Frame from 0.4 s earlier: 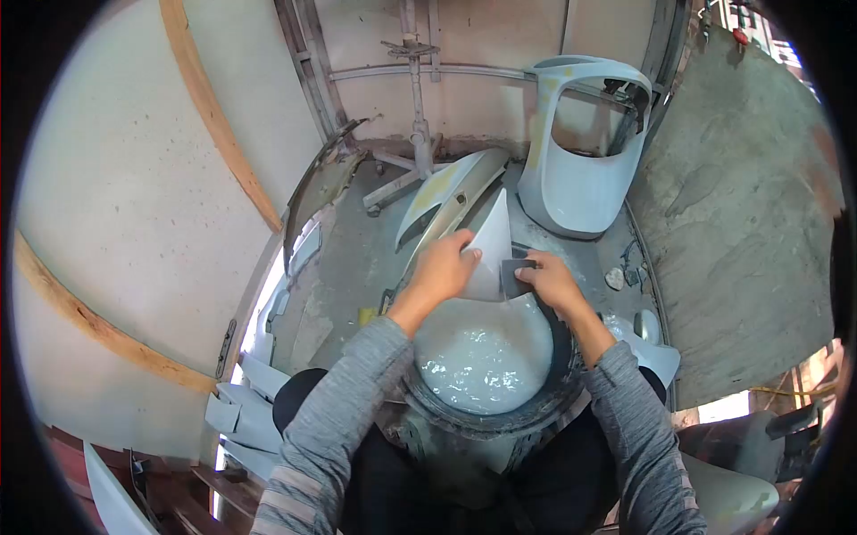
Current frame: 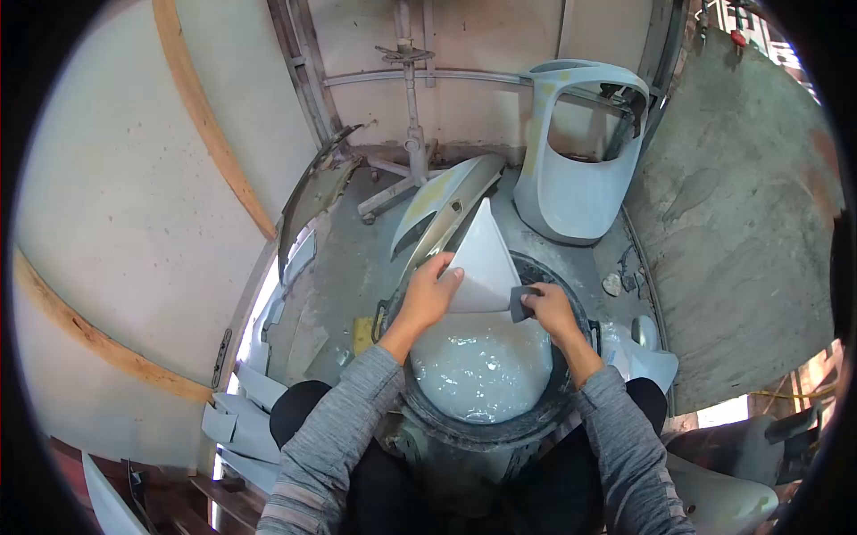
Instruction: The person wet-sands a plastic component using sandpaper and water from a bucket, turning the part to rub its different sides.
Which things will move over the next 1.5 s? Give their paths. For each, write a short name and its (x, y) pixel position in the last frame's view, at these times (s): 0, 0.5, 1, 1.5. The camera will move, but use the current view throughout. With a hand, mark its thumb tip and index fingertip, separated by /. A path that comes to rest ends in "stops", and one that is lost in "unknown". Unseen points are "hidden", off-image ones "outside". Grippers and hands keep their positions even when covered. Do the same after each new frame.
triangular light gray plastic panel: (483, 267) (484, 305) (484, 288) (484, 281)
small dark gray sandpaper piece: (522, 302) (526, 323) (526, 312) (526, 308)
left hand: (459, 272)/(459, 264) (464, 296)/(461, 287) (462, 285)/(458, 273) (464, 284)/(459, 272)

